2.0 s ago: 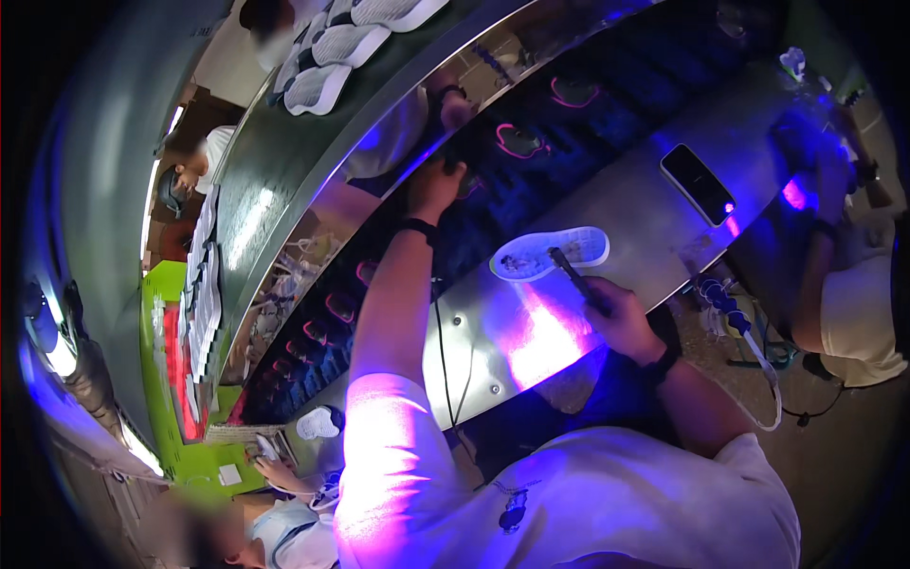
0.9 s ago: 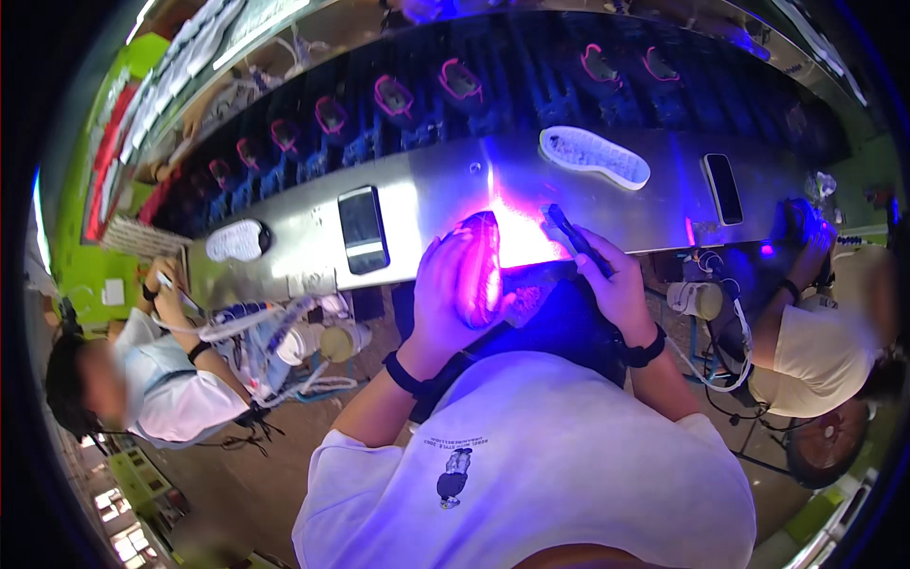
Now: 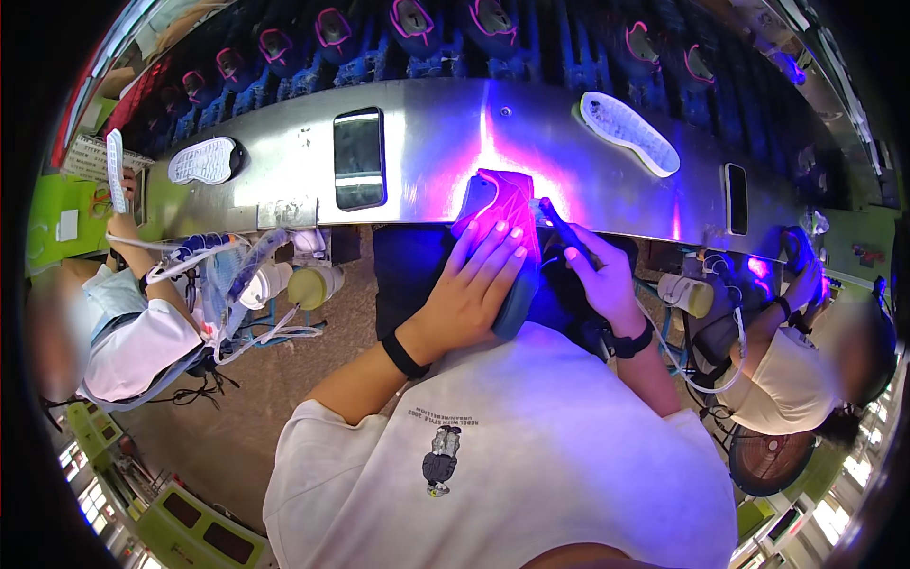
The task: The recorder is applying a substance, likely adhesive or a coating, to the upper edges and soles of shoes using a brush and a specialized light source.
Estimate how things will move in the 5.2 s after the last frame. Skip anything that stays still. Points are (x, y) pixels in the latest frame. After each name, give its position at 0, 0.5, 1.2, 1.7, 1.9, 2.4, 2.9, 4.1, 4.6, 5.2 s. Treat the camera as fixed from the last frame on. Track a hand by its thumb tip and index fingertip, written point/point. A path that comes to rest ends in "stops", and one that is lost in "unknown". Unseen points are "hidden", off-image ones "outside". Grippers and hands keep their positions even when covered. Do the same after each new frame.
black-handled glue brush: (564, 232) (571, 249) (605, 289) (656, 264) (655, 225) (631, 200) (649, 212) (640, 278) (665, 261) (642, 219)
dark shoe with pink trim: (502, 245) (511, 243) (548, 232) (577, 203) (574, 176) (560, 168) (584, 227) (550, 212) (565, 241) (544, 218)
left hand: (512, 297)/(521, 250) (519, 293)/(528, 241) (578, 266)/(575, 197) (607, 238)/(598, 162) (603, 211)/(594, 135) (539, 218)/(543, 128) (591, 288)/(597, 197) (552, 210)/(537, 176) (543, 200)/(558, 204) (509, 210)/(570, 247)
right hand: (566, 252)/(564, 226) (579, 275)/(573, 247) (604, 315)/(598, 282) (652, 286)/(661, 252) (655, 253)/(661, 215) (634, 220)/(632, 189) (652, 241)/(647, 205) (643, 299)/(637, 268) (666, 280)/(670, 246) (639, 239)/(636, 201)

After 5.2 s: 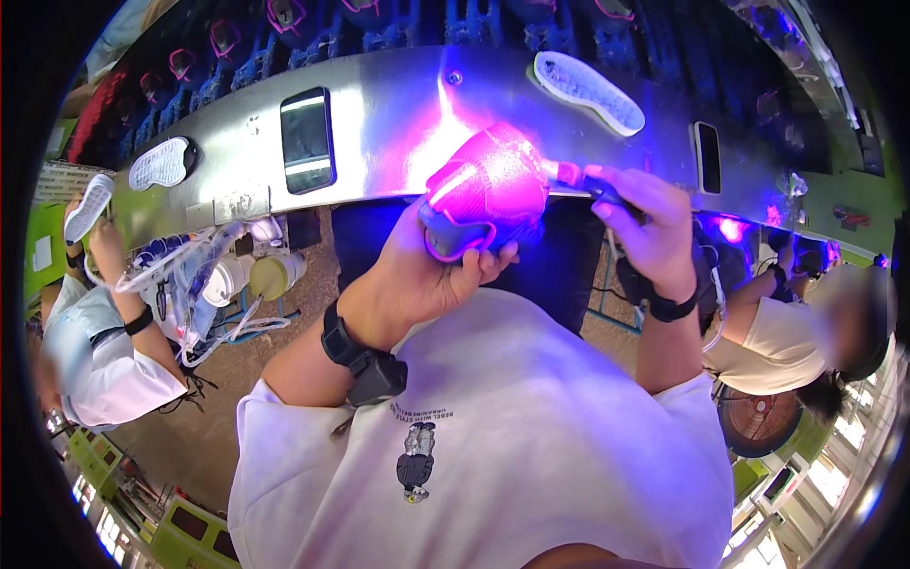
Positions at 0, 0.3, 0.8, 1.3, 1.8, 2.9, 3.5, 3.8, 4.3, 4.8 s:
black-handled glue brush: (597, 188) (585, 221) (571, 199) (637, 135) (593, 182) (599, 138) (602, 142) (601, 138) (595, 146) (530, 173)
dark shoe with pink trim: (486, 192) (489, 206) (522, 145) (551, 170) (528, 169) hidden hidden hidden outside outside
dark shoe with pink trim: (613, 7) (613, 7) (613, 7) (613, 7) (613, 7) (613, 7) (627, 2) (598, 5) (543, 74) (463, 215)
left hand: (448, 186)/(517, 221) (449, 182)/(523, 208) (517, 178)/(503, 98) (552, 219)/(535, 111) (523, 173)/(508, 117) outside outside outside (506, 118)/(476, 63) (492, 267)/(478, 214)
right hand: (594, 209)/(588, 168) (575, 234)/(576, 198) (572, 217)/(579, 182) (636, 164)/(645, 127) (596, 194)/(599, 167) (591, 165)/(598, 142) (592, 166)/(603, 143) (590, 161)/(598, 141) (590, 170)/(596, 143) (539, 194)/(538, 168)

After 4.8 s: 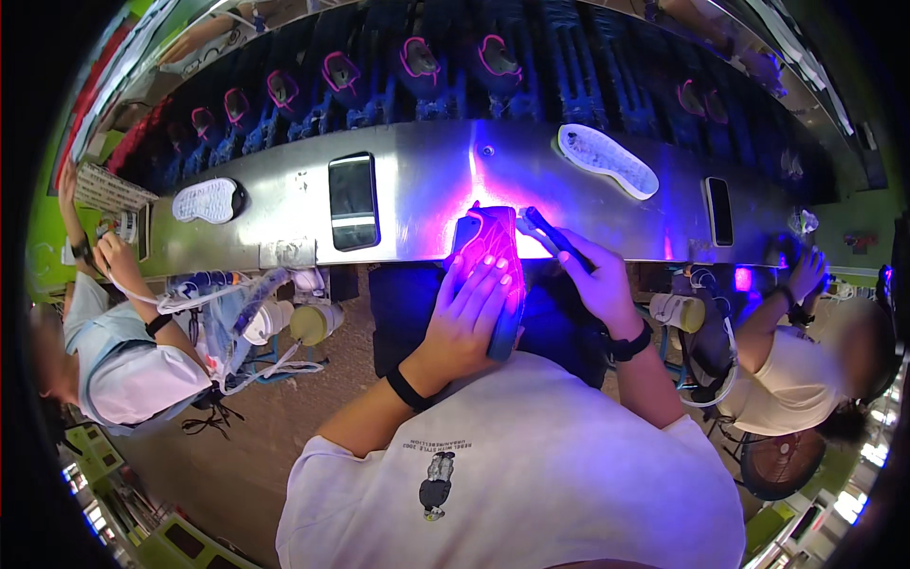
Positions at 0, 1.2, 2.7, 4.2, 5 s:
black-handled glue brush: (555, 238) (578, 297) (636, 230) (618, 284) (646, 292)
dark shoe with pink trim: (492, 277) (512, 268) (561, 183) (566, 251) (578, 252)
left hand: (518, 327)/(506, 277) (530, 318)/(533, 261) (555, 229)/(557, 151) (550, 253)/(545, 236) (558, 237)/(544, 226)
right hand: (562, 257)/(562, 232) (578, 315)/(571, 285) (634, 255)/(637, 218) (621, 304)/(613, 278) (648, 313)/(642, 287)

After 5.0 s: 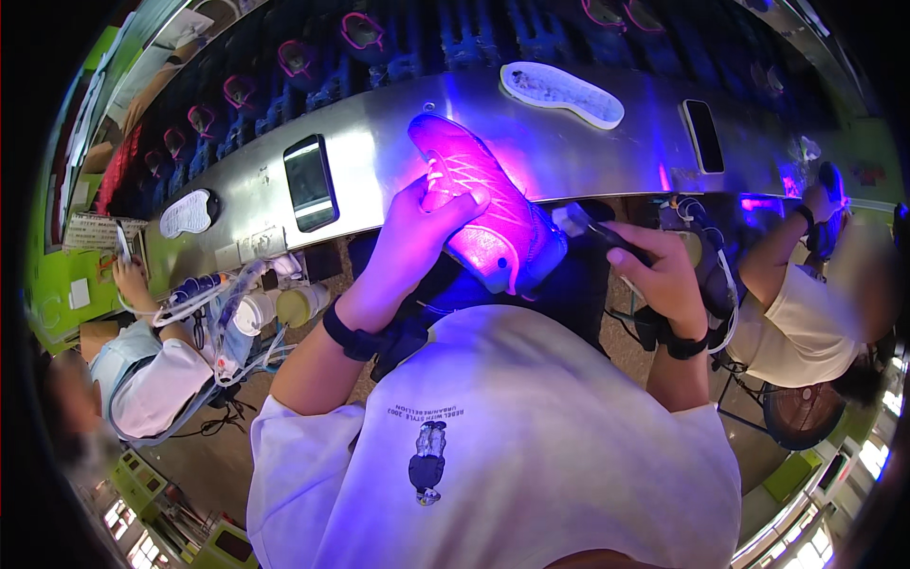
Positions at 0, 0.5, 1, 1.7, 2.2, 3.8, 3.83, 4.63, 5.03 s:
black-handled glue brush: (604, 235) (599, 212) (555, 164) (572, 223) (556, 212) (595, 218) (598, 211) (578, 179) (523, 206)
dark shoe with pink trim: (486, 206) (474, 208) (453, 193) (466, 218) (465, 150) (440, 177) (434, 173) (212, 234) (380, 221)
left hand: (477, 191)/(473, 178) (437, 182)/(469, 181) (416, 193)/(469, 209) (436, 204)/(511, 229) (472, 202)/(446, 113) (431, 192)/(439, 179) (424, 189)/(421, 173) (257, 224)/(179, 239) (368, 228)/(374, 216)
right hand: (608, 259)/(601, 229) (609, 238)/(599, 200) (571, 189)/(548, 145) (575, 235)/(562, 204) (563, 228)/(563, 194) (597, 255)/(591, 214) (597, 249)/(591, 209) (581, 210)/(581, 174) (534, 240)/(522, 182)

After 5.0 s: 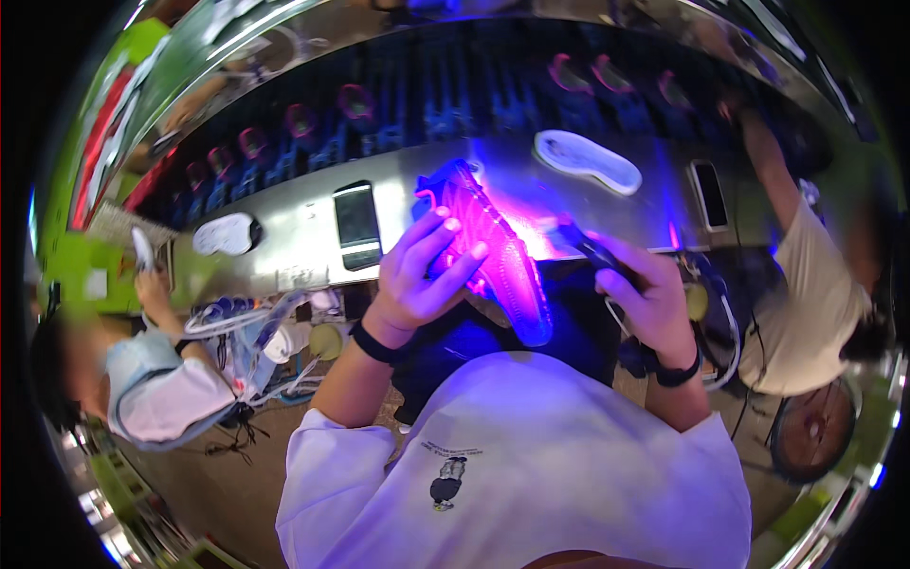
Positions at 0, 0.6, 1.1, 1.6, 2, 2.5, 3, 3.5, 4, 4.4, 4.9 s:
black-handled glue brush: (593, 252) (620, 268) (615, 315) (599, 233) (578, 274) (633, 232) (631, 216) (621, 192) (625, 200) (619, 199) (614, 200)
dark shoe with pink trim: (488, 252) (575, 268) (547, 249) (538, 255) (513, 210) (409, 105) (396, 86) (405, 79) stops
dark shoe with pink trim: (570, 74) (570, 74) (570, 74) (570, 74) (570, 74) (570, 74) (570, 74) (570, 74) (570, 74) (570, 74) (502, 73)
left hand: (463, 261)/(485, 246) (505, 264)/(542, 269) (498, 259)/(531, 245) (498, 257)/(514, 213) (486, 218)/(491, 185) (427, 85)/(403, 85) (408, 72)/(390, 66) (444, 206)/(447, 193) (479, 217)/(474, 200) (520, 100)/(503, 82) (496, 61)/(479, 72)
right hand: (600, 277)/(594, 233) (624, 300)/(621, 262) (617, 332)/(612, 296) (607, 256)/(599, 209) (582, 291)/(576, 252) (626, 263)/(628, 242) (626, 239)/(628, 223) (615, 213)/(615, 195) (616, 219)/(616, 200) (614, 225)/(618, 203) (608, 227)/(613, 206)

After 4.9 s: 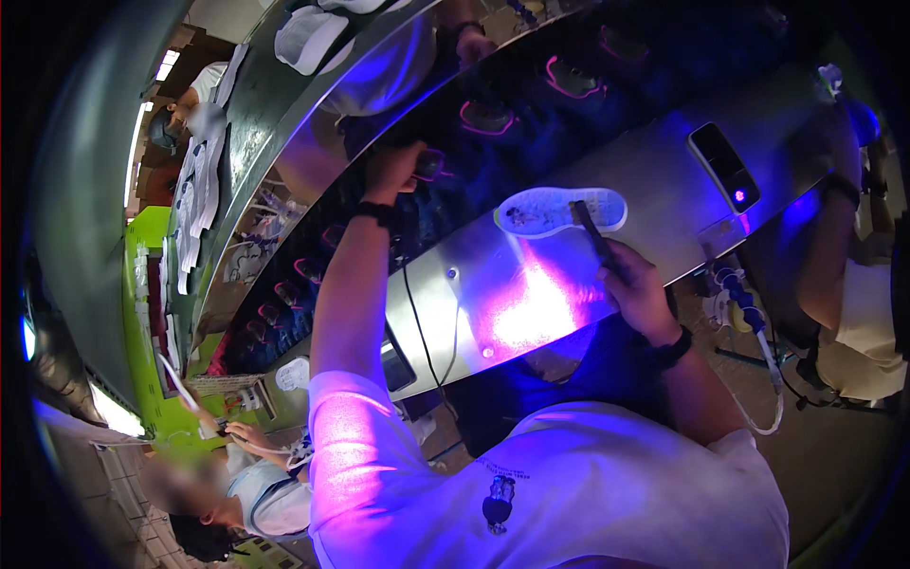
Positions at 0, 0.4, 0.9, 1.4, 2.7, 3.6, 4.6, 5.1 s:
black-handled glue brush: (596, 239) (599, 239) (596, 232) (614, 264) (547, 343) (575, 373) (596, 370) (556, 297)
dark shoe with pink trim: (427, 164) (391, 207) (362, 225) stops
dark shoe with pink trim: (486, 118) (486, 118) (469, 132) (409, 312) (477, 396) (479, 393) (480, 369) (446, 326)
left hand: (422, 147)/(417, 164) (390, 183)/(374, 187) (456, 119)/(443, 119) (417, 268)/(418, 247) (509, 421)/(489, 395) (531, 407)/(490, 372) (538, 360)/(484, 326) (500, 332)/(433, 278)
right hand: (600, 275)/(599, 245) (601, 274)/(599, 242) (601, 270)/(598, 238) (624, 295)/(618, 268) (551, 362)/(549, 341) (580, 392)/(574, 368) (594, 393)/(595, 363) (563, 323)/(554, 290)

